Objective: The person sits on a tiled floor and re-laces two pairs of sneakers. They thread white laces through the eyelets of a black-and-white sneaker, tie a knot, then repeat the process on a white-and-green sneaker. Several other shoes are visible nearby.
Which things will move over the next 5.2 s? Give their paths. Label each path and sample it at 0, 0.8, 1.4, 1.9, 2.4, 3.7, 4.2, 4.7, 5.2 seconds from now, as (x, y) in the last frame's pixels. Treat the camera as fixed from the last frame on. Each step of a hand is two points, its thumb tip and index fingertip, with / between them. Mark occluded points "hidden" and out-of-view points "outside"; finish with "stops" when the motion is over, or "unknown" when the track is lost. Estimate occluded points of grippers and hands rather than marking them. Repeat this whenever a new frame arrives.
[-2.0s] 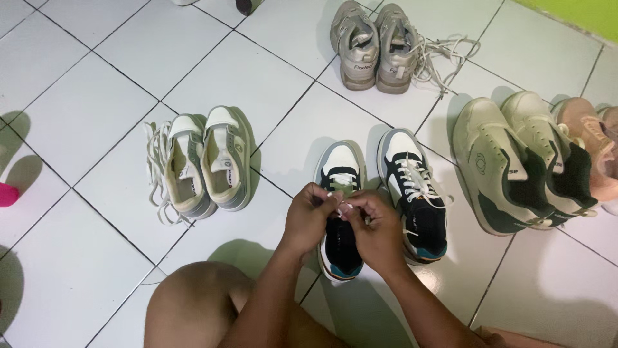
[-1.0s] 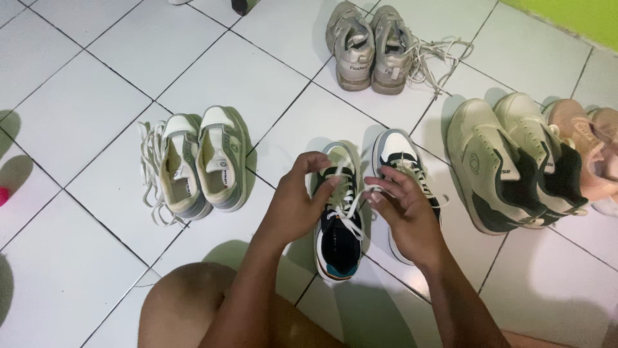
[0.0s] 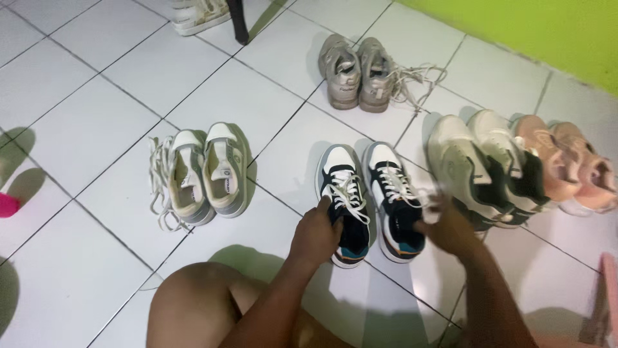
black-and-white sneaker: (345, 205) (358, 207) (285, 97) (280, 54) (261, 49) (248, 63) stops
black-and-white sneaker: (394, 201) (386, 197) (315, 101) (307, 59) (291, 58) stops
white-and-grey sneaker: (189, 178) (189, 178) (189, 178) (189, 178) (189, 178) (290, 221) (290, 233) stops
white-and-grey sneaker: (225, 169) (225, 169) (225, 169) (225, 169) (225, 169) (346, 206) (357, 217) (360, 219) (348, 221)
white shoelace: (164, 183) (164, 183) (164, 183) (164, 183) (164, 183) (164, 183) (173, 167) (248, 178) (352, 204)
white shoelace: (156, 179) (156, 179) (156, 179) (156, 179) (156, 179) (156, 179) (161, 168) (240, 181) (346, 202)
left hand: (340, 222)/(329, 207) (385, 255)/(369, 235) (312, 147)/(294, 128) (308, 100)/(295, 81) (300, 114)/(284, 73) (338, 239)/(308, 218) (218, 190)/(183, 181) (254, 198)/(246, 198) (347, 219)/(342, 211)
right hand: (414, 222)/(425, 202) (384, 217)/(387, 204) (353, 239)/(360, 213) (350, 239)/(355, 209) (355, 255)/(357, 224) (354, 231)/(363, 208) (365, 231)/(377, 211) (369, 235)/(379, 215) (365, 207)/(349, 221)

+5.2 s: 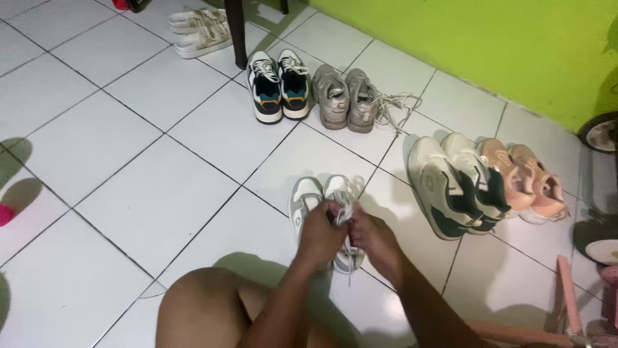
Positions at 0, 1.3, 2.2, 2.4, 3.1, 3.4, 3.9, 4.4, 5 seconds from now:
white shoelace: (348, 208) (355, 217) (382, 217) (382, 218) (383, 220) (386, 226) (384, 227) (393, 221) (373, 211)
white shoelace: (343, 205) (309, 191) (299, 190) (299, 190) (292, 192) (271, 196) (272, 213) stops
left hand: (345, 220)/(340, 213) (307, 191)/(301, 198) (299, 190)/(295, 196) (297, 191)/(294, 195) (300, 199)/(296, 196) (271, 221)/(260, 212) (320, 219)/(312, 208) (396, 228)/(394, 215) (367, 209)/(368, 211)
right hand: (358, 210)/(344, 223) (367, 241)/(365, 222) (386, 228)/(393, 223) (386, 229)/(397, 215) (357, 235)/(357, 223) (390, 235)/(397, 227) (391, 241)/(397, 231) (413, 221)/(408, 225) (387, 209)/(378, 214)

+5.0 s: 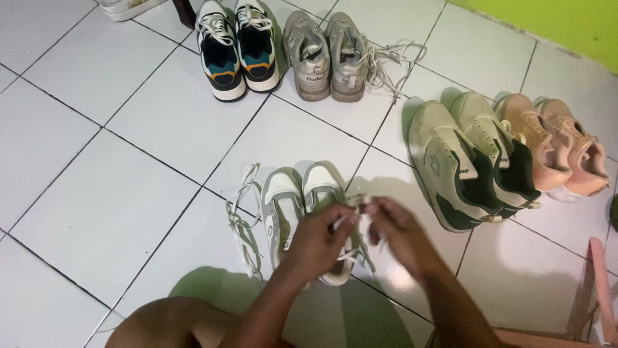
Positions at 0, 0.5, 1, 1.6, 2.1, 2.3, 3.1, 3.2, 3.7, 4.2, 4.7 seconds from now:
white-and-grey sneaker: (325, 208) (325, 208) (325, 208) (325, 208) (325, 208) (325, 208) (325, 208) (325, 208) (325, 208) (325, 208) (329, 225)
white shoelace: (361, 213) (372, 187) (352, 200) (366, 190) (357, 189) stops
left hand: (350, 218)/(353, 217) (318, 211)/(324, 211) (348, 221)/(349, 227) (274, 199)/(274, 213) (233, 192)/(228, 208) (265, 183)/(271, 197) (342, 212)/(343, 212) (351, 223)/(348, 219) (355, 232)/(351, 231) (343, 222)/(339, 225) (318, 218)/(316, 217)
right hand: (378, 210)/(368, 216) (435, 187)/(431, 188) (357, 210)/(348, 211) (430, 184)/(434, 180) (434, 184)/(436, 176) (391, 205)/(381, 202) (355, 211)/(348, 214) (356, 210)/(348, 213) (387, 193)/(368, 191) (359, 206)/(346, 210) (349, 215)/(345, 216)

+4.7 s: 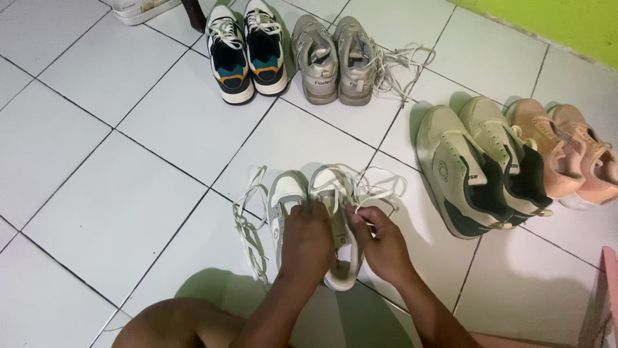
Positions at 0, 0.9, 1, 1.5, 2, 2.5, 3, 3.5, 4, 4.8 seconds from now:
white-and-grey sneaker: (337, 227) (359, 275) (359, 278) (370, 272) (369, 273) (369, 273) (369, 273) (369, 273) (369, 279) (369, 283)
white shoelace: (365, 191) (373, 202) (373, 202) (372, 200) (373, 199) (370, 198) (378, 199) (379, 202) (376, 201) (374, 205)
left hand: (326, 220)/(324, 218) (349, 270)/(336, 261) (350, 276)/(335, 262) (356, 248)/(341, 247) (341, 231)/(343, 232) (336, 235)/(333, 231) (338, 243)/(335, 239) (333, 242)/(330, 241) (335, 246)/(333, 246) (360, 258)/(342, 238)
right hand: (357, 218)/(353, 218) (378, 231)/(373, 237) (377, 231)/(373, 238) (386, 217)/(380, 220) (383, 225)/(382, 228) (387, 229)/(385, 231) (381, 231)/(385, 230) (379, 233)/(384, 229) (377, 234)/(384, 232) (367, 242)/(385, 236)

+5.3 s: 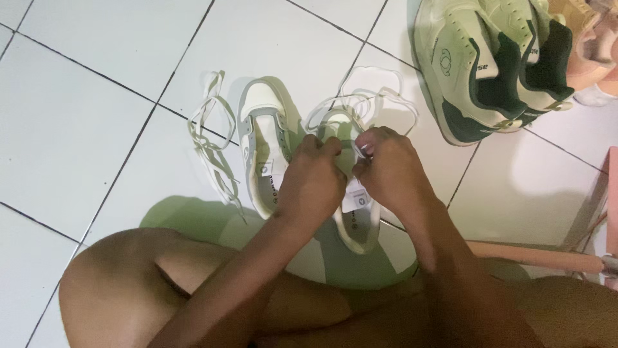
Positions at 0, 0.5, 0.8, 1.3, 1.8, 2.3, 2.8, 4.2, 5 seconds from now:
white-and-grey sneaker: (350, 182) (347, 190) (345, 192) (346, 188) (348, 190) (350, 187) (347, 185) (349, 178) (354, 168)
white shoelace: (361, 100) (358, 104) (357, 102) (357, 99) (352, 103) (354, 100) (354, 97) (364, 87) (369, 87)
left hand: (334, 169)/(336, 148) (337, 167)/(331, 168) (338, 158)/(335, 162) (335, 154)/(335, 155) (331, 164)/(324, 147) (330, 164)/(323, 140) (331, 157)/(320, 141) (345, 145)/(344, 136) (342, 131)/(341, 119)
right hand: (360, 167)/(359, 145) (357, 162)/(354, 156) (358, 165)/(354, 159) (363, 160)/(360, 152) (343, 164)/(340, 153) (345, 165)/(343, 153) (345, 161)/(339, 153) (355, 170)/(353, 129) (356, 147)/(354, 122)

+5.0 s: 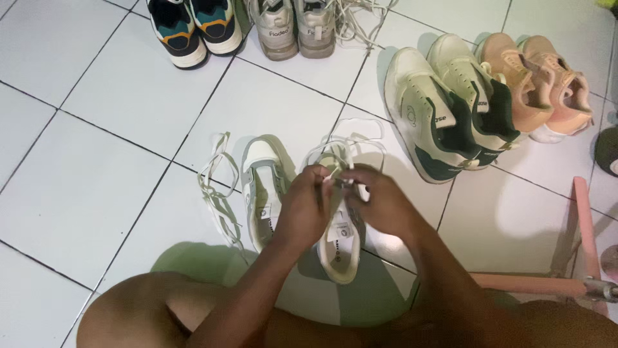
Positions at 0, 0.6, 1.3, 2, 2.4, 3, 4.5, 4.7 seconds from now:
white-and-grey sneaker: (339, 216) (336, 217) (338, 219) (341, 218) (337, 218) (337, 217) (336, 227) (337, 228)
left hand: (329, 183)/(327, 174) (337, 200)/(338, 192) (338, 192)/(333, 196) (337, 198)/(333, 202) (339, 188)/(335, 191) (335, 183)/(321, 170) (329, 203)/(321, 196) (330, 204)/(321, 197)
right hand: (342, 196)/(339, 175) (348, 203)/(353, 174) (341, 200)/(343, 186) (346, 196)/(348, 176) (340, 193)/(339, 180) (340, 182)/(343, 185) (338, 181)/(335, 177) (337, 181)/(337, 178)

